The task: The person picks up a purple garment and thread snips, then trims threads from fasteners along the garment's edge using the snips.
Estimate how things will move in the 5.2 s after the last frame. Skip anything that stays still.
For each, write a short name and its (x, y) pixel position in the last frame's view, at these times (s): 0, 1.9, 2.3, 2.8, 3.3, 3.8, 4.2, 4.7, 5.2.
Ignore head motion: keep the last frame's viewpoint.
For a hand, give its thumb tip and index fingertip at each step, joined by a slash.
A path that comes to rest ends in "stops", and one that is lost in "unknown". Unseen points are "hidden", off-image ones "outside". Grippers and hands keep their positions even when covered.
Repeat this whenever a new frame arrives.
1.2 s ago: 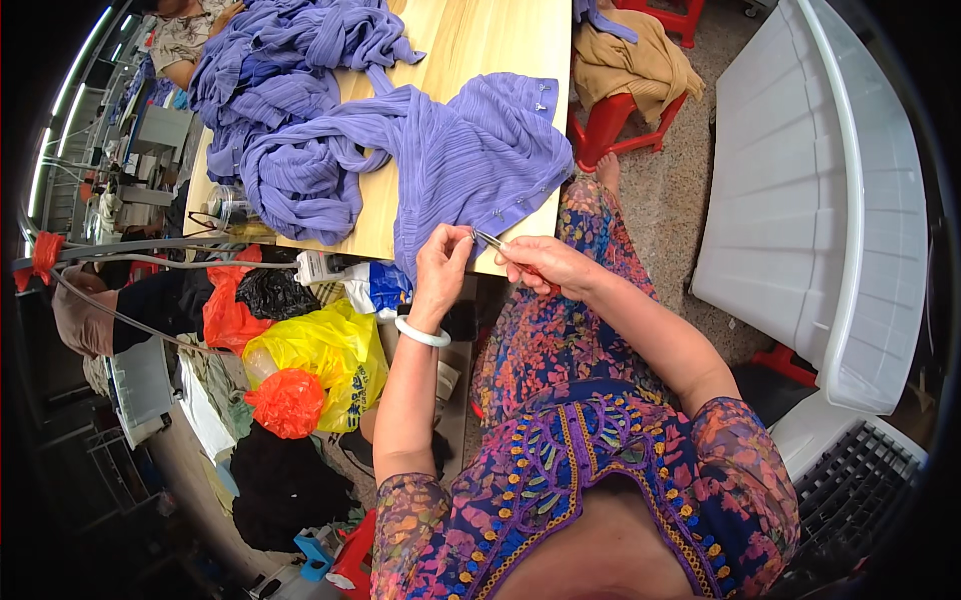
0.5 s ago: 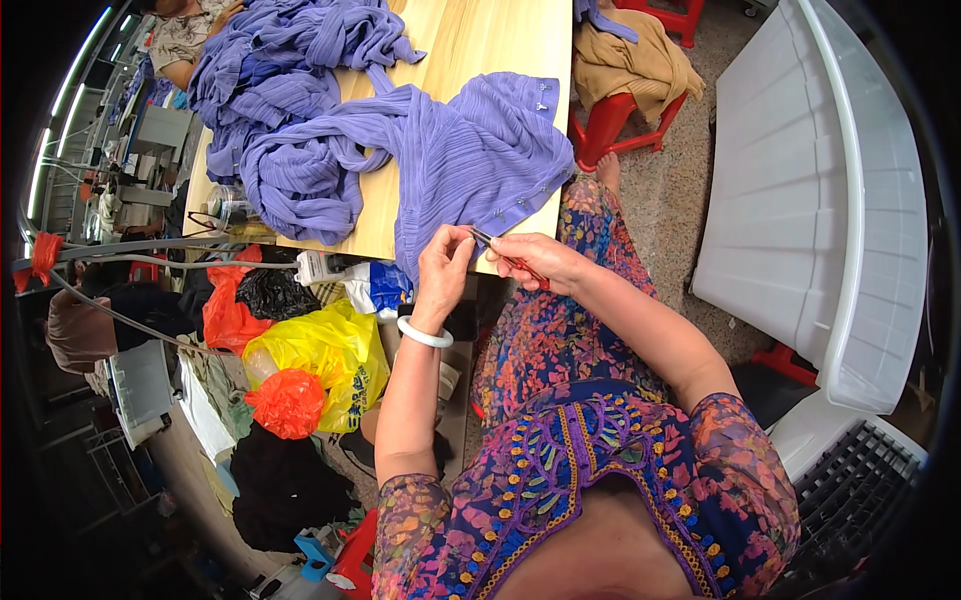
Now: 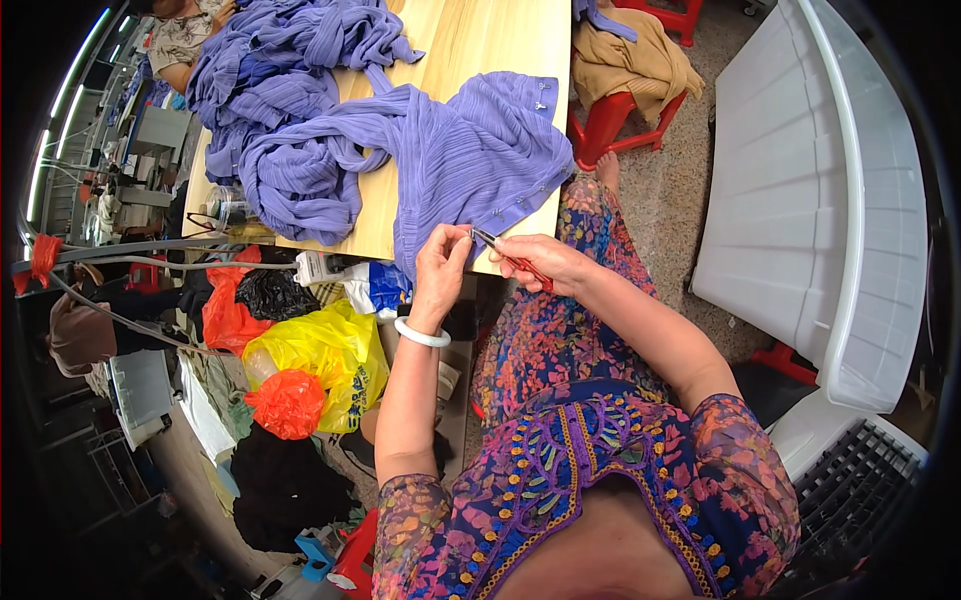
red-handled thread snips: (508, 256) (529, 244) (541, 234) (528, 247) (531, 246) (531, 244) (529, 244) (522, 235) (522, 258)
left hand: (467, 238)/(467, 238) (378, 244)/(379, 244) (450, 259)/(441, 253) (453, 275)/(451, 265) (460, 271)/(453, 261) (471, 257)/(462, 261) (494, 234)/(490, 224) (485, 229)/(481, 231) (481, 232)/(479, 232)
right hand: (500, 241)/(493, 259) (520, 253)/(528, 248) (529, 245)/(532, 237) (520, 259)/(517, 259) (522, 258)/(521, 258) (523, 256)/(521, 259) (518, 254)/(518, 257) (521, 240)/(513, 252) (518, 242)/(506, 266)

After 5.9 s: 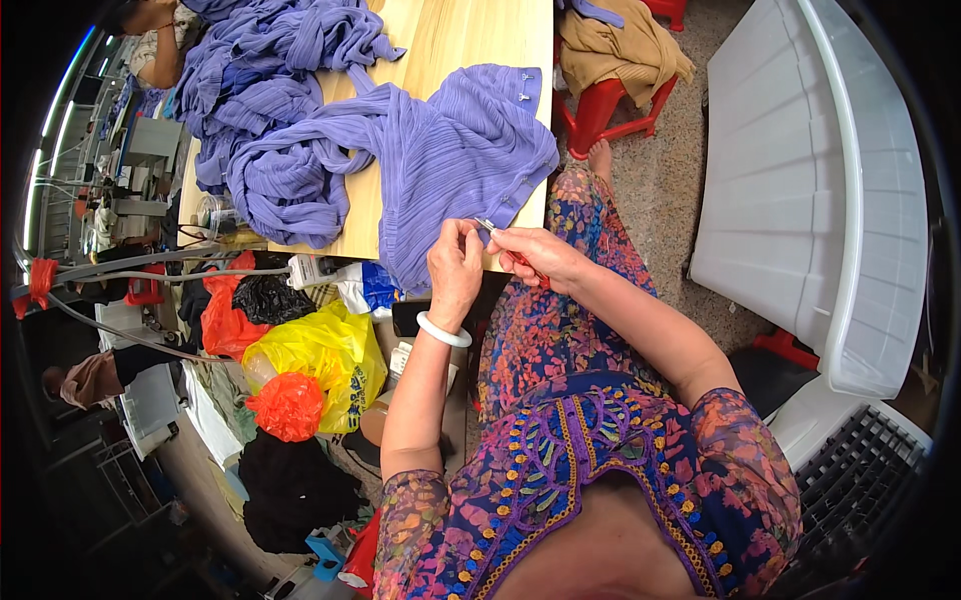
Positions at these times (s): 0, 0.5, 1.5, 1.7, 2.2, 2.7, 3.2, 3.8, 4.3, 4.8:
red-handled thread snips: (506, 247) (502, 238) (555, 203) (552, 213) (542, 220) (529, 240) (524, 244) (521, 243) (525, 228) (512, 227)
left hand: (472, 229)/(469, 231) (455, 222)/(458, 224) (474, 197)/(464, 176) (498, 209)/(487, 198) (491, 206)/(486, 208) (480, 214)/(483, 220) (483, 215)/(487, 218) (485, 219)/(488, 221) (467, 212)/(471, 212) (470, 212)/(474, 212)
right hand: (499, 230)/(490, 252) (495, 247)/(513, 240) (552, 210)/(554, 214) (547, 218)/(552, 222) (534, 228)/(544, 229) (523, 229)/(512, 249) (517, 230)/(508, 251) (514, 222)/(503, 247) (517, 233)/(524, 238) (507, 240)/(522, 227)

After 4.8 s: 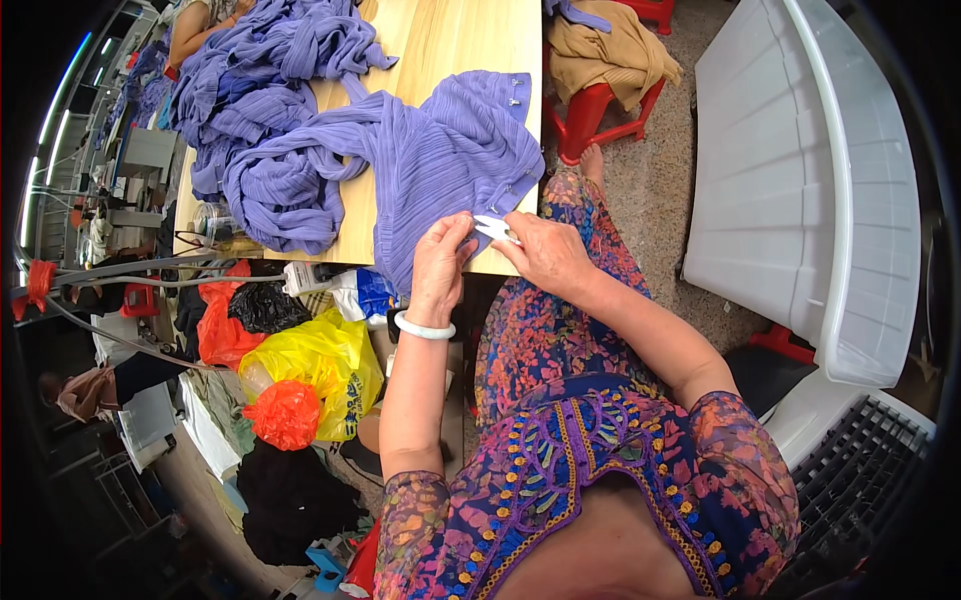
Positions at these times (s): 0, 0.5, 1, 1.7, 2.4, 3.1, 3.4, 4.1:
red-handled thread snips: (505, 231) (501, 230) (503, 230) (551, 198) (556, 178) stops
left hand: (462, 217)/(466, 217) (463, 218)/(467, 215) (467, 217)/(470, 216) (403, 232)/(404, 230) (379, 256)/(370, 245) (476, 248)/(468, 248) (462, 252)/(458, 254) (388, 265)/(376, 258)
right hand: (500, 243)/(515, 230) (496, 243)/(514, 232) (500, 241)/(517, 230) (544, 208)/(557, 203) (538, 191)/(546, 177) stops

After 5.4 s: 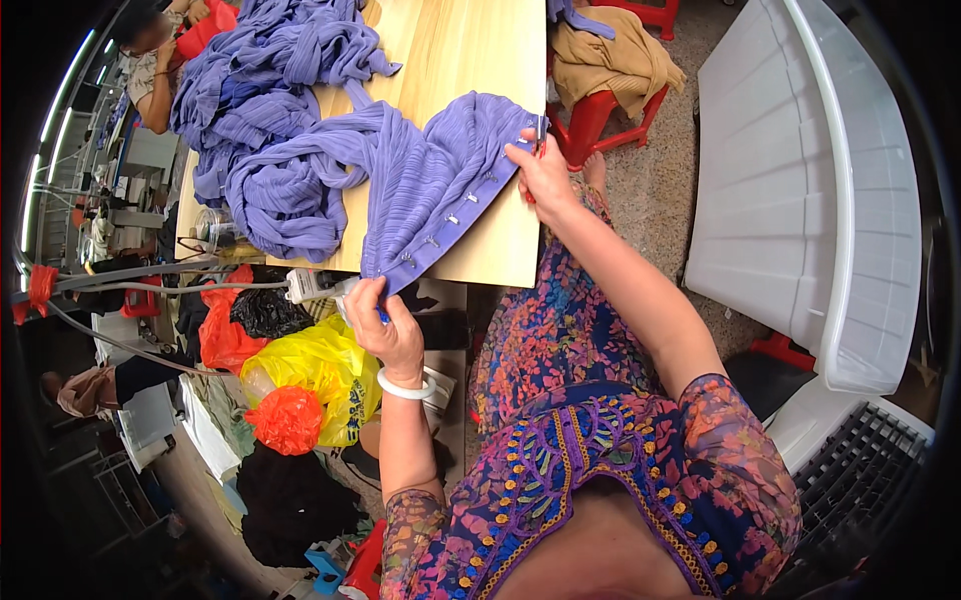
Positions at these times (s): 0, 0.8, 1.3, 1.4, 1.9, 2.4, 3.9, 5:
red-handled thread snips: (539, 145) (603, 156) (564, 208) (556, 216) (514, 255) (507, 281) (494, 271) (516, 250)
left hand: (385, 295)/(378, 279) (450, 297)/(445, 286) (469, 266)/(462, 259) (468, 265)/(460, 257) (460, 260)/(458, 260) (463, 259)/(460, 261) (454, 255)/(458, 257) (460, 286)/(462, 290)
right hand: (507, 148)/(522, 137) (577, 167)/(583, 153) (544, 220)/(544, 204) (536, 230)/(538, 213) (516, 258)/(521, 254) (502, 264)/(496, 288) (492, 283)/(509, 271) (513, 256)/(529, 252)

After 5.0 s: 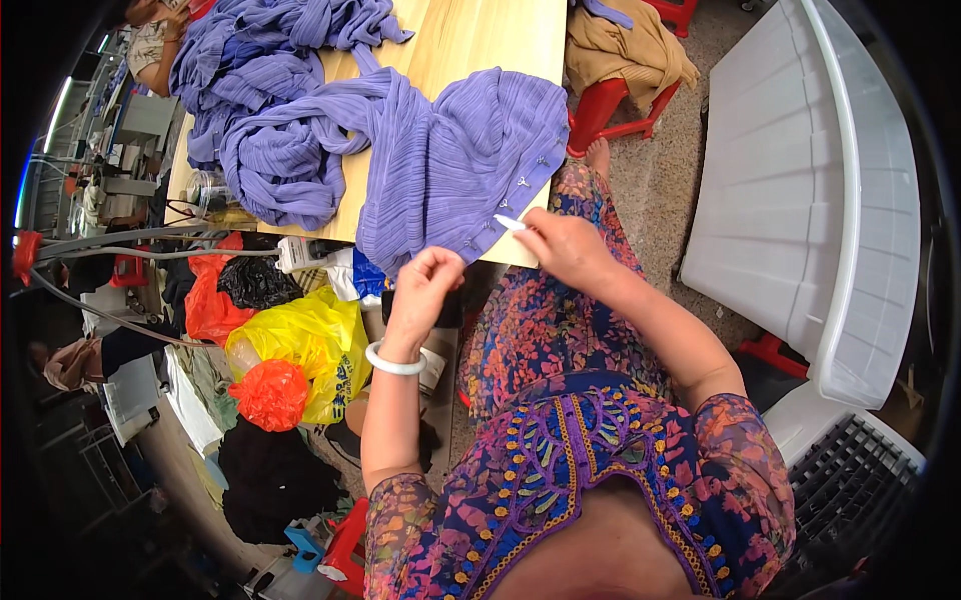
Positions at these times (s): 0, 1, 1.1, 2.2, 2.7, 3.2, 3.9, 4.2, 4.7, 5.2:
red-handled thread snips: (521, 228) (531, 224) (526, 225) (520, 239) (518, 235) (516, 230) (527, 218) (574, 189) (560, 186) (551, 178)
left hand: (459, 262)/(461, 266) (489, 218)/(483, 220) (483, 215)/(478, 219) (487, 214)/(484, 216) (487, 215)/(485, 217) (484, 212)/(483, 215) (440, 219)/(446, 220) (439, 271)/(438, 265) (460, 270)/(444, 250) (414, 276)/(412, 266)
right hand: (517, 234)/(533, 231) (522, 233)/(534, 229) (520, 234)/(532, 231) (519, 222)/(511, 246) (516, 218)/(508, 243) (519, 217)/(508, 238) (527, 229)/(538, 224) (571, 187)/(570, 194) (550, 196)/(555, 187) (540, 182)/(549, 170)

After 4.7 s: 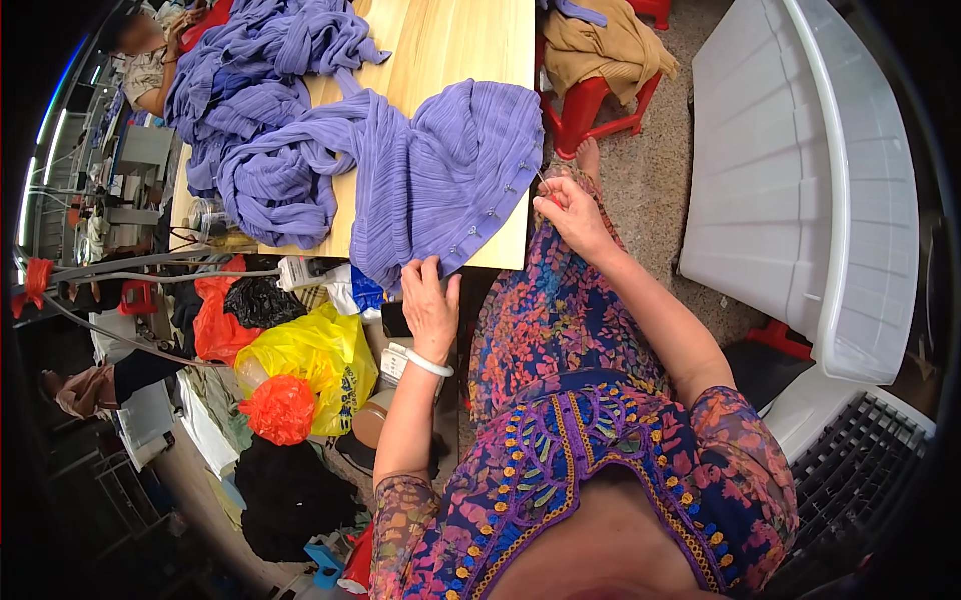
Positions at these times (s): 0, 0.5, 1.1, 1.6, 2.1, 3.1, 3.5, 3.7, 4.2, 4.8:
red-handled thread snips: (545, 189) (534, 183) (517, 193) (521, 198) (504, 234) (500, 237) (493, 236) (490, 231) (486, 231) (553, 128)
left hand: (454, 278)/(436, 259) (410, 287)/(408, 277) (469, 225)/(464, 214) (466, 222)/(463, 219) (465, 223)/(462, 224) (465, 225)/(463, 227) (453, 217)/(456, 217) (455, 217)/(458, 217) (456, 219)/(459, 221) (437, 228)/(436, 220)
right hand: (536, 200)/(540, 191) (523, 187)/(531, 174) (523, 200)/(519, 178) (523, 204)/(523, 183) (504, 227)/(496, 244) (496, 225)/(491, 245) (490, 248)/(509, 238) (488, 243)/(506, 232) (487, 242)/(503, 231) (533, 132)/(558, 117)

